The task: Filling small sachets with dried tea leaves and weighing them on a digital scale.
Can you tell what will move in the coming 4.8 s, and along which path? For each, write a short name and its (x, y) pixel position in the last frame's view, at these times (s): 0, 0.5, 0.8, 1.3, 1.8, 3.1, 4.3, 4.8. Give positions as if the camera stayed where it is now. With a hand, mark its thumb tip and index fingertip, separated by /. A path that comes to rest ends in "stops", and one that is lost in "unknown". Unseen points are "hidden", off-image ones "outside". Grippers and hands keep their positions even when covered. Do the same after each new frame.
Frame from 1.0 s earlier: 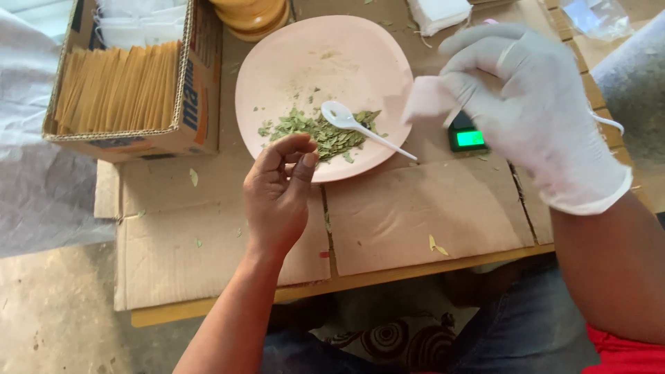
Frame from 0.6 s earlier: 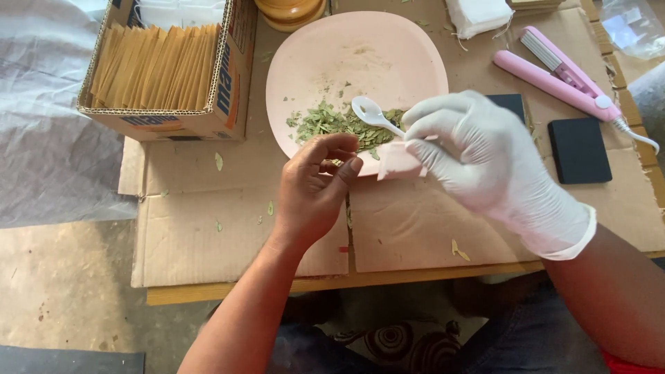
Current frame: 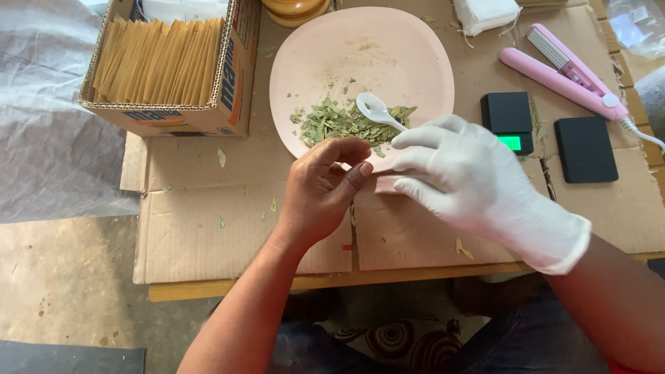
small white tea sachet: (389, 182) (398, 184) (400, 184) (409, 175) (492, 103) (520, 102) (514, 105) (514, 105)
left hand: (368, 165)/(368, 153) (375, 170)/(375, 158) (398, 193)/(391, 175) (391, 175)/(387, 171) (359, 159)/(357, 155) stops
right hand: (396, 178)/(391, 165) (399, 183)/(406, 177) (397, 187)/(400, 175) (424, 165)/(410, 160) (513, 96)/(512, 86) (549, 97)/(545, 94) (570, 71)/(568, 80) (566, 72)/(566, 67)

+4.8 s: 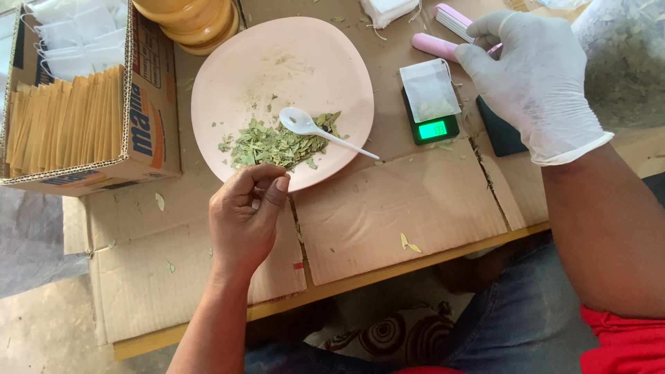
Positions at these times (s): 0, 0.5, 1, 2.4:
right hand: (467, 48)/(468, 43) (438, 45)/(465, 46) (456, 47)/(465, 43) (429, 59)/(412, 52)

